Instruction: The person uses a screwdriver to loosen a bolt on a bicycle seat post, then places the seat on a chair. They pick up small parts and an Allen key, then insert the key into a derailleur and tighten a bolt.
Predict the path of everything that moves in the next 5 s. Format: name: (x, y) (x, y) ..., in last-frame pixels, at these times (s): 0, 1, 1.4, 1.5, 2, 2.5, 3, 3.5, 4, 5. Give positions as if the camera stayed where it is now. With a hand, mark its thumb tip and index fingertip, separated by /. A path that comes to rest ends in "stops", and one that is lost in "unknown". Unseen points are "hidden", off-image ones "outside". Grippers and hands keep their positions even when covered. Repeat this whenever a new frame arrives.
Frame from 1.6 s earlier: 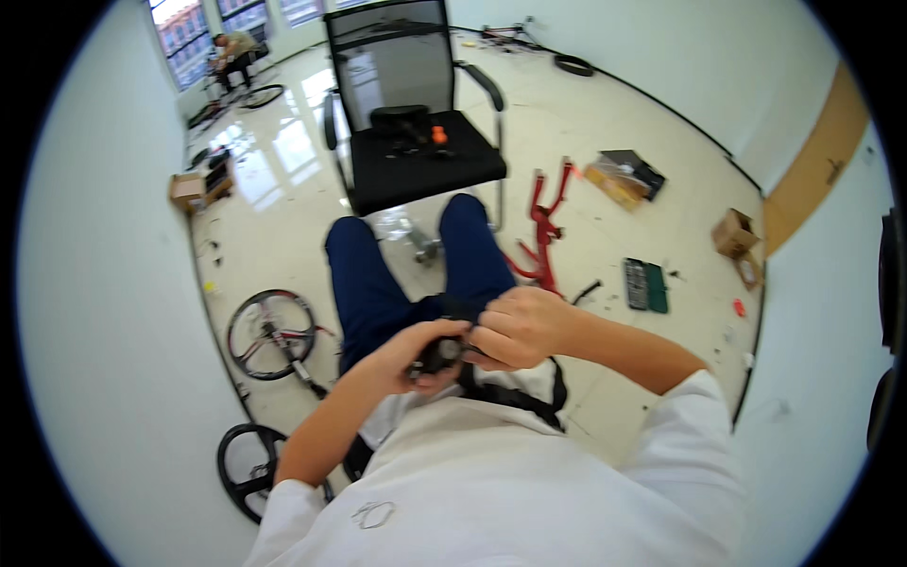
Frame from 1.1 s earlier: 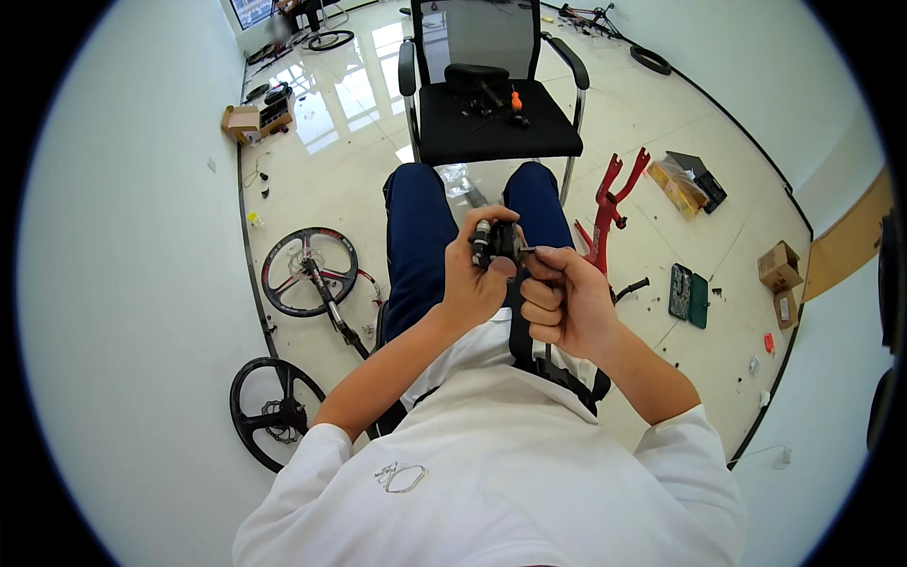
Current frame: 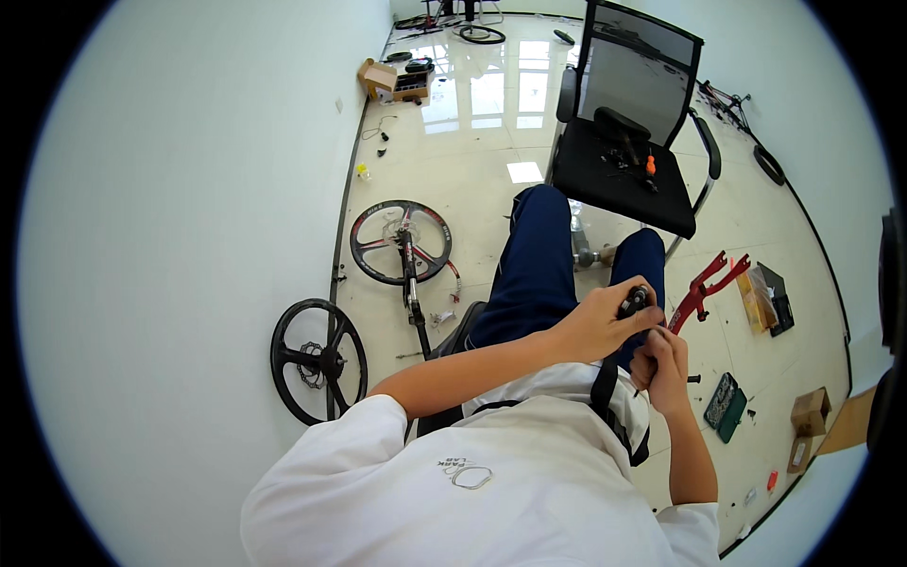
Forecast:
black bicycle derailleur: (636, 302) (632, 333) (628, 330) (619, 344) (618, 299) (613, 321) (603, 341) (617, 305) (621, 317) (621, 329)
L-shaped Allen key: hidden hidden hidden hidden (638, 361) (634, 369) (628, 353) (640, 360) (641, 328) (640, 366)
left hand: (655, 321)/(648, 310) (636, 358)/(650, 311) (653, 299)/(639, 325) (651, 298)/(632, 347) (630, 286)/(637, 288) (619, 342)/(639, 300) (632, 288)/(622, 344) (638, 345)/(633, 283) (640, 290)/(635, 310) (635, 348)/(646, 307)
right hand: (649, 333)/(642, 351) (655, 322)/(659, 354) (643, 336)/(648, 351) (640, 348)/(653, 355) (652, 319)/(654, 350) (639, 317)/(643, 348) (627, 352)/(645, 349) (649, 320)/(652, 354) (631, 335)/(637, 350) (646, 327)/(648, 359)

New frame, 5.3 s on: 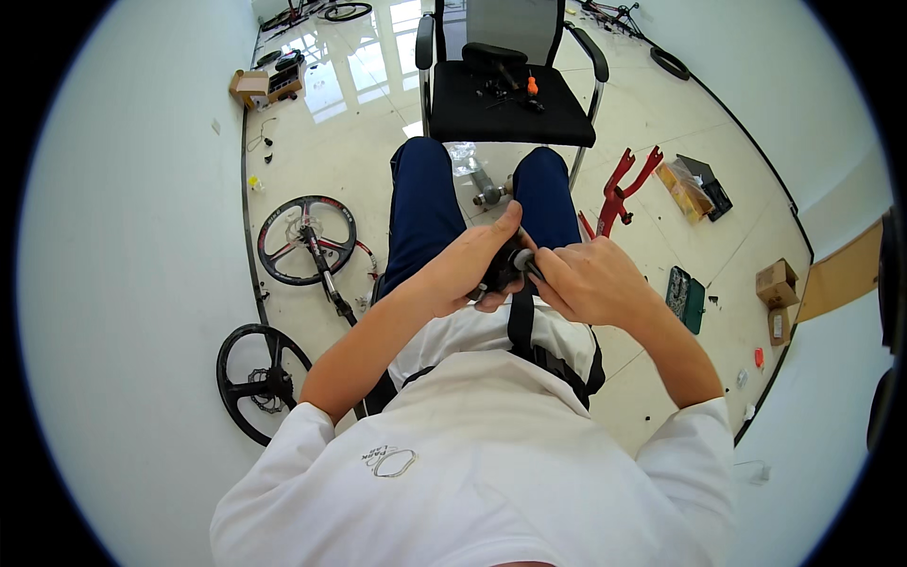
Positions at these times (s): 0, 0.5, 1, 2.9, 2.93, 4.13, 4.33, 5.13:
black bicycle derailleur: (505, 268) (492, 271) (487, 248) (513, 226) (512, 225) (522, 250) (526, 261) (527, 280)
L-shaped Allen key: (536, 272) (552, 260) (563, 252) hidden hidden (593, 205) (590, 217) (583, 249)
left hand: (512, 201)/(530, 254) (493, 224)/(507, 257) (479, 198)/(507, 230) (542, 216)/(535, 215) (544, 220)/(535, 213) (510, 186)/(552, 238) (517, 201)/(557, 253) (528, 223)/(548, 276)
right hand: (537, 280)/(554, 269) (532, 281)/(536, 277) (549, 259)/(556, 249) (531, 237)/(537, 257) (530, 235)/(533, 259) (610, 178)/(597, 193) (601, 194)/(596, 210) (580, 262)/(570, 253)

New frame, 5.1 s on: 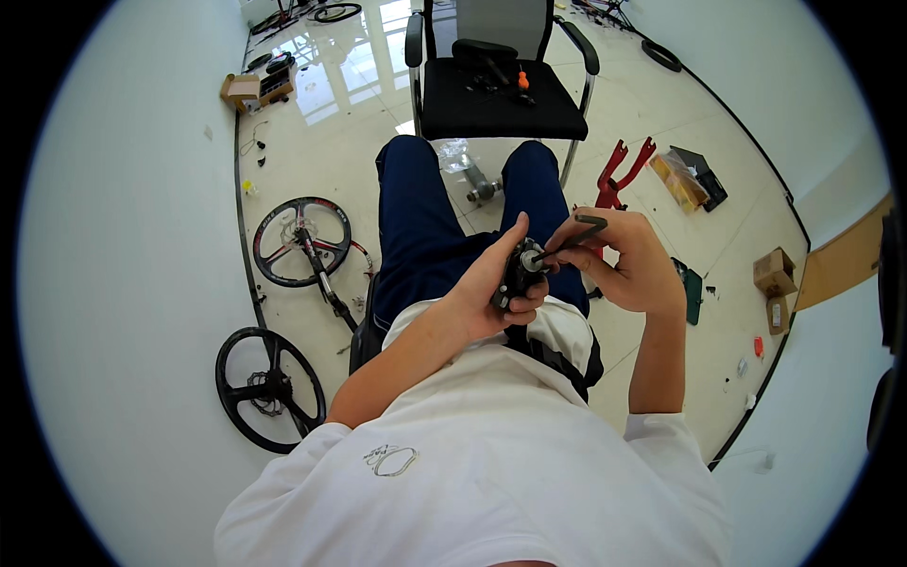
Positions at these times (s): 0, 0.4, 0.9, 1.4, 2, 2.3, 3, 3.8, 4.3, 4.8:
black bicycle derailleur: (520, 274) (515, 272) (522, 278) (519, 279) (518, 272) (515, 272) (509, 265) (508, 264) (509, 265) (496, 255)
L-shaped Allen key: (575, 240) (581, 224) (574, 226) (574, 214) (575, 212) (566, 208) (573, 213) (572, 209) (568, 208) (553, 214)
left hand: (519, 216)/(542, 269) (513, 214)/(532, 260) (522, 217)/(541, 259) (522, 213)/(546, 271) (519, 211)/(543, 260) (513, 215)/(541, 261) (503, 202)/(536, 252) (512, 232)/(529, 248) (516, 232)/(536, 253) (503, 222)/(524, 239)
right hand: (573, 253)/(562, 244) (553, 244)/(547, 236) (543, 253)/(548, 245) (549, 246)/(548, 231) (546, 241)/(547, 232) (538, 231)/(533, 222) (537, 227)/(533, 219) (538, 226)/(541, 207) (599, 190)/(609, 197) (571, 217)/(593, 227)

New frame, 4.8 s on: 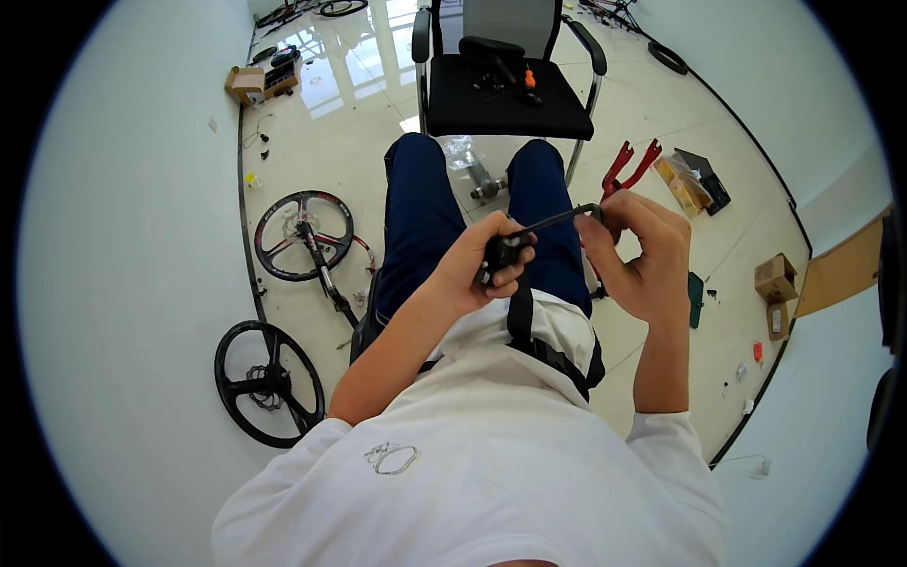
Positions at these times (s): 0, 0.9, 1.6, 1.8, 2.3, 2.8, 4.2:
black bicycle derailleur: (502, 255) (490, 236) (506, 269) (508, 276) (519, 307) hidden (520, 259)
L-shaped Allen key: (561, 217) (565, 228) (572, 236) (572, 265) (638, 293) (573, 373) (605, 183)
left hand: (509, 222)/(530, 240) (509, 222)/(517, 228) (522, 238)/(542, 263) (526, 244)/(548, 277) (553, 268)/(553, 322) (501, 306)/(531, 297) (541, 217)/(548, 251)
right hand: (579, 221)/(600, 230) (596, 195)/(604, 219) (595, 231)/(592, 204) (605, 269)/(603, 243) (696, 258)/(611, 326) (612, 400)/(557, 365) (613, 195)/(604, 237)

